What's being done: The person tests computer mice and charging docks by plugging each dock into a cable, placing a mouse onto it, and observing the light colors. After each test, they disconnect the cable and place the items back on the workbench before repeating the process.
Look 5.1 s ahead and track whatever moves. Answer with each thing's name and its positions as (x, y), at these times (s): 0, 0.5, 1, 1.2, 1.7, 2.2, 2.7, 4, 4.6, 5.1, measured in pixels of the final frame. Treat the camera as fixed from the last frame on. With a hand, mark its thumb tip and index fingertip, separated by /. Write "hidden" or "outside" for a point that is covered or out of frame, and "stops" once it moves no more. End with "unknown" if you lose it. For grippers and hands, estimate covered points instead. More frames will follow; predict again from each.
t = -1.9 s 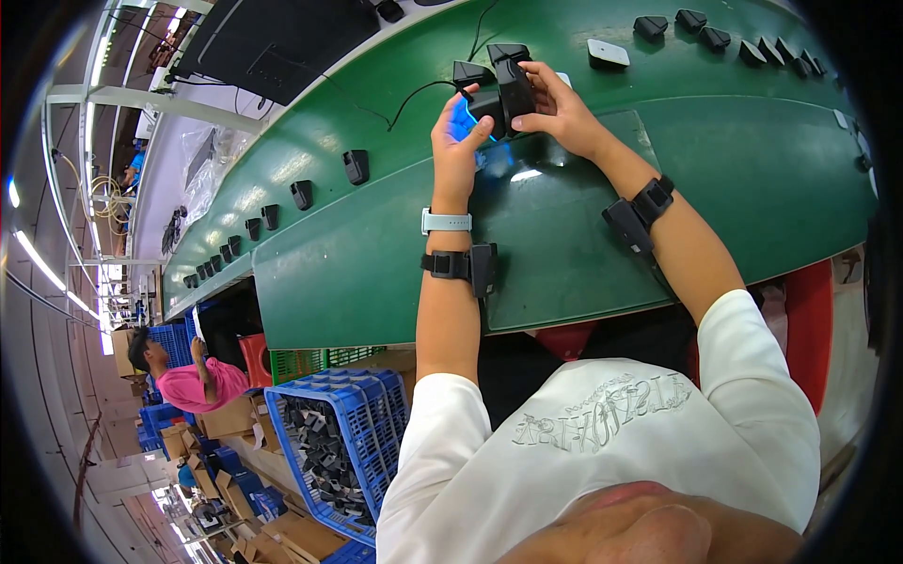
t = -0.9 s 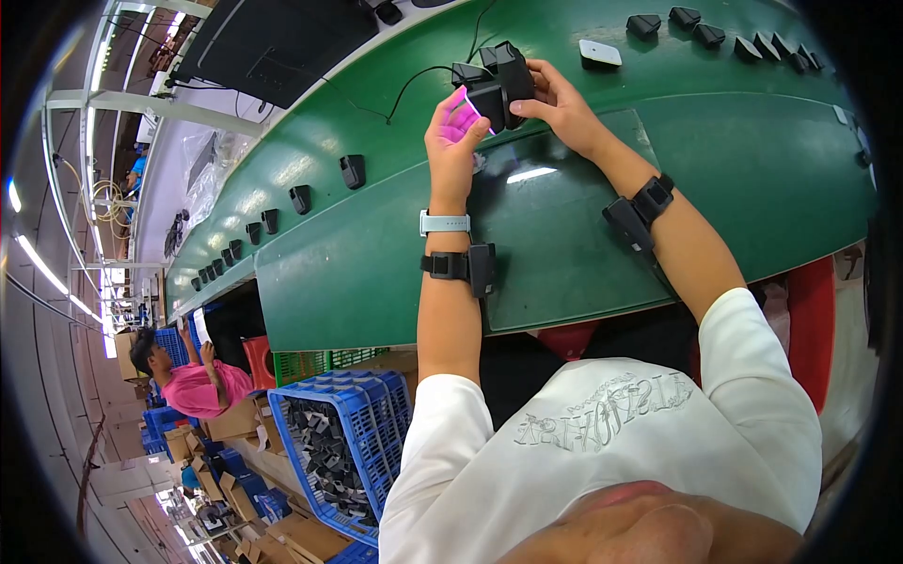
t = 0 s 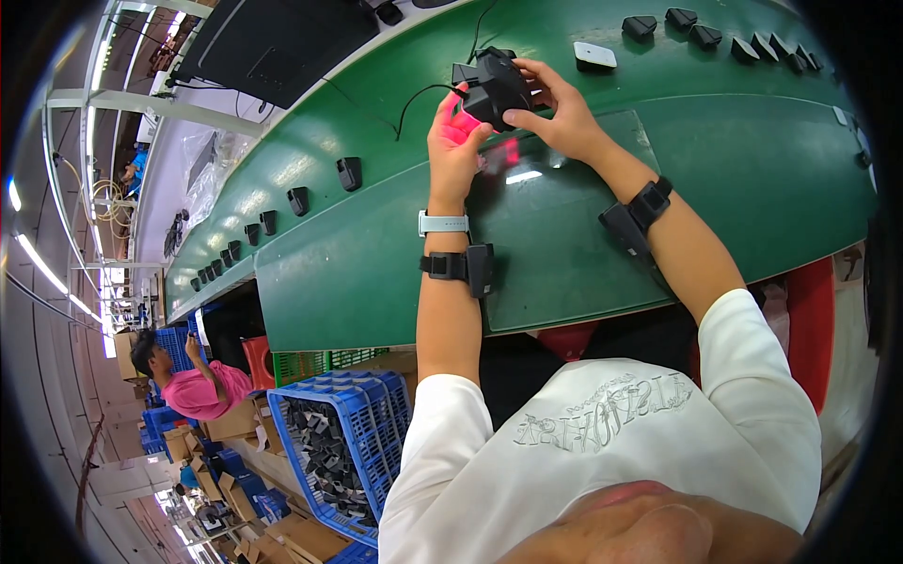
black wireless mouse: (504, 85) (494, 94) (494, 92) (512, 130) (540, 189) stops
black charging dock with light-up base: (478, 107) (479, 122) (469, 122) (444, 110) (467, 121) (501, 124) (508, 123) (488, 124) (421, 128) (356, 155)
thin black charging cable: (419, 93) (419, 124) (412, 116) (383, 87) (405, 80) (472, 140) (476, 118) (551, 40) (515, 48) (523, 34)
left hand: (491, 124)/(464, 90) (504, 132)/(482, 98) (487, 127)/(472, 98) (447, 111)/(436, 94) (496, 118)/(462, 96) (524, 128)/(497, 95) (528, 131)/(503, 90) (505, 127)/(485, 104) (428, 144)/(417, 128) (456, 121)/(441, 110)
right hand: (507, 116)/(510, 65) (502, 132)/(500, 71) (505, 130)/(501, 72) (530, 144)/(500, 110) (524, 149)/(505, 135) (507, 120)/(501, 99) (511, 118)/(507, 104) (542, 64)/(544, 76) (528, 79)/(528, 86) (541, 66)/(540, 68)

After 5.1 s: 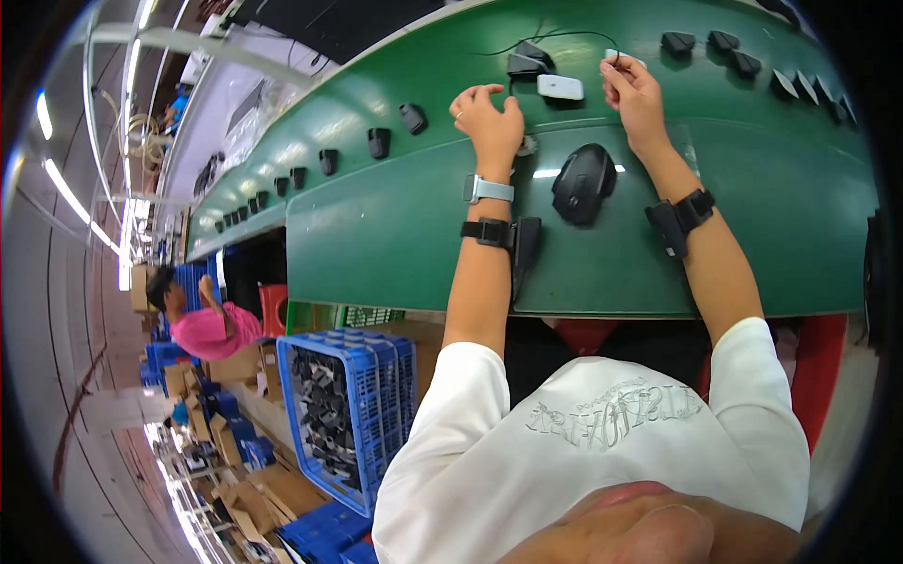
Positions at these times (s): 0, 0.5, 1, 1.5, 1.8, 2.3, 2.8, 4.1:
black wireless mouse: (584, 183) (584, 183) (584, 183) (584, 183) (584, 183) (584, 183) (575, 87) (587, 68)
black charging dock with light-up base: (560, 90) (598, 93) (605, 93) (558, 99) (559, 104) (503, 93) (493, 103) (553, 86)
thin black charging cable: (590, 32) (594, 35) (593, 47) (585, 60) (585, 59) (476, 48) (460, 53) (474, 60)
left hand: (511, 104)/(498, 91) (543, 109)/(563, 89) (551, 126)/(527, 89) (554, 129)/(543, 77) (565, 128)/(561, 85) (524, 101)/(487, 78) (487, 87)/(488, 73) (529, 94)/(520, 71)
right hand: (602, 66)/(601, 68) (597, 69)/(595, 72) (588, 82)/(583, 84) (575, 98)/(570, 95) (578, 96)/(570, 96) (614, 173)/(555, 146) (597, 101)/(569, 69) (596, 76)/(590, 53)

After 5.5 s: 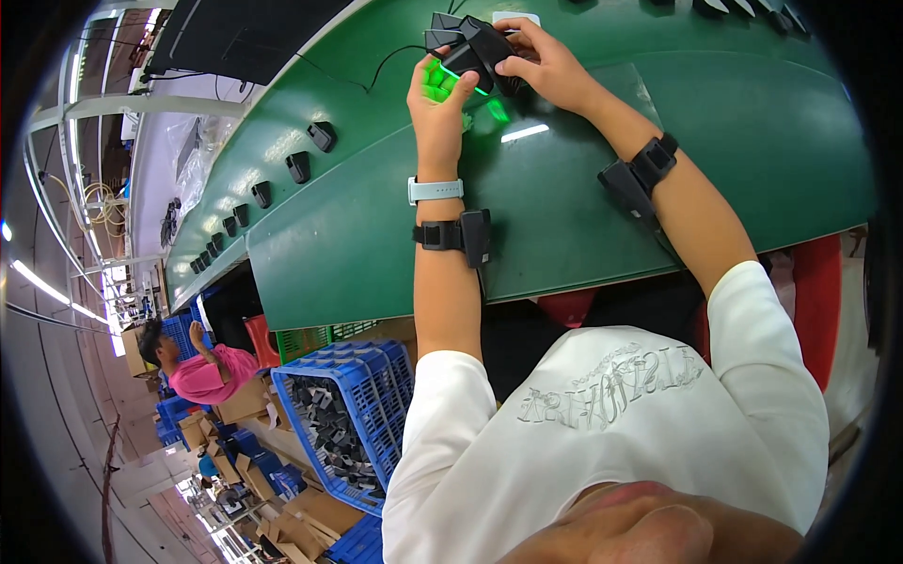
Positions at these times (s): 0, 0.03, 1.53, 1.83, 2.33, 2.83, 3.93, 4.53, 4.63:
black wireless mouse: (492, 52) (493, 52) (482, 41) (485, 43) (494, 34) (484, 39) (533, 148) stops
black charging dock with light-up base: (466, 69) (466, 69) (461, 62) (462, 63) (467, 65) (467, 65) (452, 71) (500, 78) (498, 78)
thin black charging cable: (394, 52) (394, 52) (395, 54) (395, 54) (390, 43) (399, 63) (404, 17) (473, 56) (471, 58)
left hand: (477, 75)/(450, 49) (479, 75)/(452, 49) (479, 75)/(449, 50) (468, 71)/(448, 49) (474, 75)/(445, 49) (488, 84)/(457, 54) (477, 68)/(444, 54) (520, 86)/(490, 58) (516, 82)/(486, 55)
right hand: (502, 66)/(492, 30) (503, 66)/(493, 30) (494, 64)/(492, 17) (497, 54)/(492, 18) (511, 35)/(495, 18) (495, 69)/(492, 17) (520, 107)/(494, 91) (505, 69)/(492, 55) (504, 66)/(491, 51)

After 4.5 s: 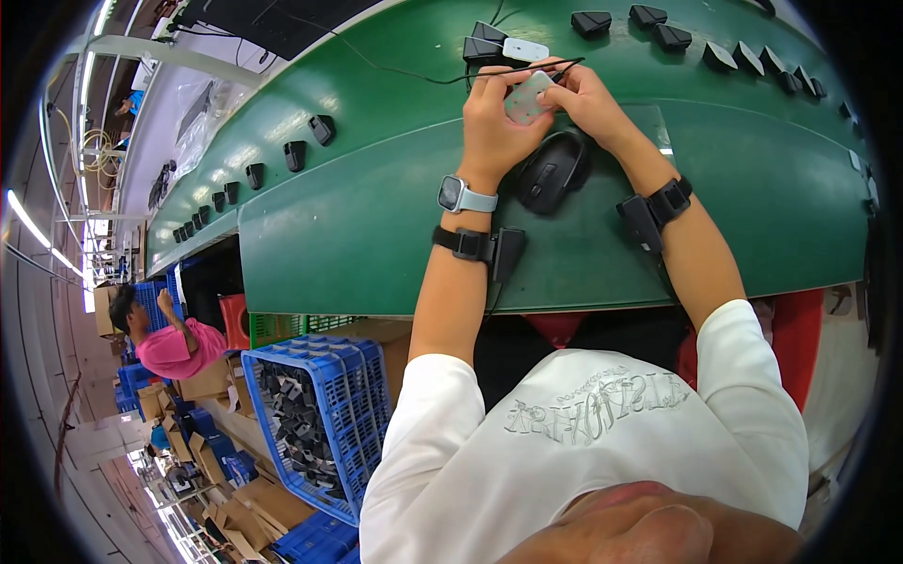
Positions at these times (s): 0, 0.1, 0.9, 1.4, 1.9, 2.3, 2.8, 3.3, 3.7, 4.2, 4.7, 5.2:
black wireless mouse: (553, 172) (553, 172) (553, 172) (553, 172) (553, 172) (553, 172) (553, 172) (534, 157) (547, 49) (541, 47) (525, 59) (518, 65)
black charging dock with light-up base: (529, 97) (528, 97) (427, 81) (372, 101) stops
black charging dock with light-up base: (481, 51) (481, 51) (481, 51) (481, 48) (500, 79) (502, 87) (493, 76) (460, 74) (491, 64) (515, 68) (503, 82) (499, 88)
thin black charging cable: (508, 70) (507, 72) (550, 3) (543, 24) (553, 32) (546, 37) (461, 43) (415, 31) (425, 30) (434, 44) (434, 79) (435, 87)
left hand: (549, 109)/(526, 76) (546, 104)/(523, 72) (450, 80)/(421, 77) (483, 65)/(471, 43) (481, 82)/(483, 61) (497, 97)/(491, 72) (492, 80)/(494, 67) (444, 72)/(464, 55) (492, 74)/(477, 46) (526, 89)/(493, 54) (529, 98)/(500, 63) (522, 95)/(500, 64)
right hand: (537, 89)/(526, 73) (537, 86)/(526, 69) (581, 41)/(576, 52) (545, 65)/(544, 66) (542, 70)/(539, 70) (536, 81)/(534, 79) (549, 121)/(524, 83) (562, 169)/(517, 127) (566, 58)/(545, 32) (549, 73)/(546, 32) (539, 96)/(537, 35) (537, 97)/(530, 40)

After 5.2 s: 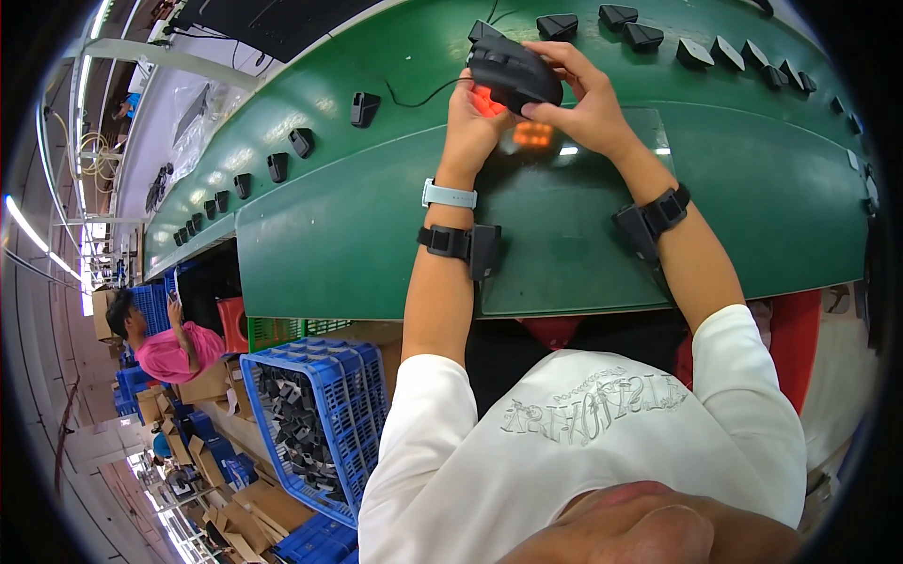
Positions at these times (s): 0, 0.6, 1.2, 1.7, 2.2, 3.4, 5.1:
black wireless mouse: (515, 75) (549, 175) stops
black charging dock with light-up base: (495, 96) (479, 82) (523, 99) (525, 101) (518, 98) (502, 93) (503, 85)
thin black charging cable: (432, 94) (432, 26) (515, 71) (517, 67) (513, 68) (551, 33) (562, 69)
left hand: (518, 102)/(497, 71) (523, 80)/(493, 61) (555, 111)/(539, 72) (556, 112)/(536, 77) (556, 109)/(531, 71) (549, 99)/(515, 77) (532, 99)/(503, 69)
right hand: (533, 105)/(527, 48) (574, 130)/(534, 115) (553, 85)/(543, 78) (552, 86)/(541, 75) (550, 85)/(532, 69) (549, 89)/(536, 56) (543, 87)/(534, 69)

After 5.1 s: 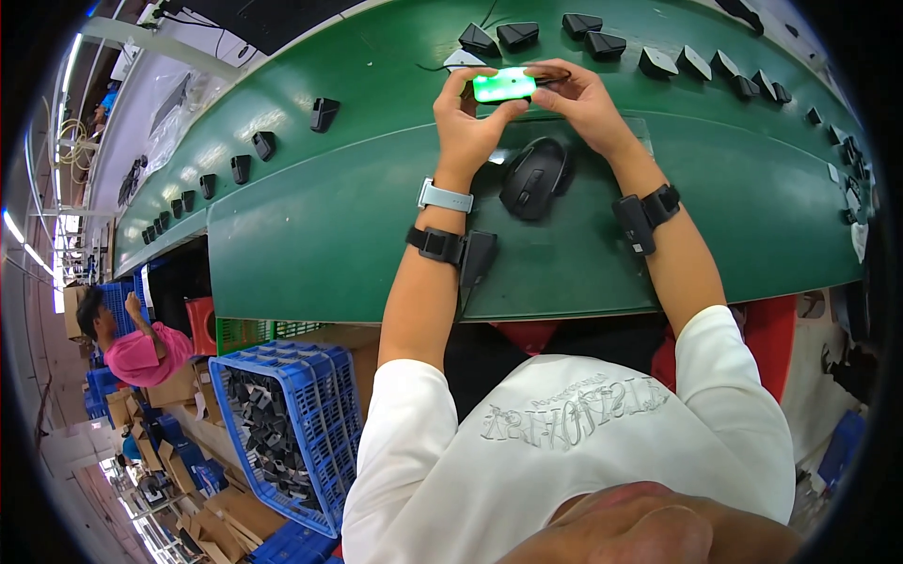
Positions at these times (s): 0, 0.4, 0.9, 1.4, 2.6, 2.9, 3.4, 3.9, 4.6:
black charging dock with light-up base: (325, 114) (325, 114) (325, 114) (325, 114) (370, 70) (365, 77) (322, 87) (309, 94) (324, 114)
black charging dock with light-up base: (504, 87) (522, 88) (534, 86) (370, 101) (342, 121) stops
thin black charging cable: (556, 78) (559, 47) (554, 49) (537, 50) stops
left hand: (524, 105)/(497, 74) (538, 111)/(507, 69) (524, 103)/(506, 76) (395, 92)/(365, 104) (393, 76)/(357, 75) (388, 76)/(355, 77) (342, 85)/(314, 97) (327, 95)/(307, 111) (331, 114)/(304, 116)
right hand: (536, 93)/(528, 75) (540, 66)/(535, 77) (542, 63)/(538, 81) (534, 85)/(540, 94) (529, 95)/(537, 101) stops

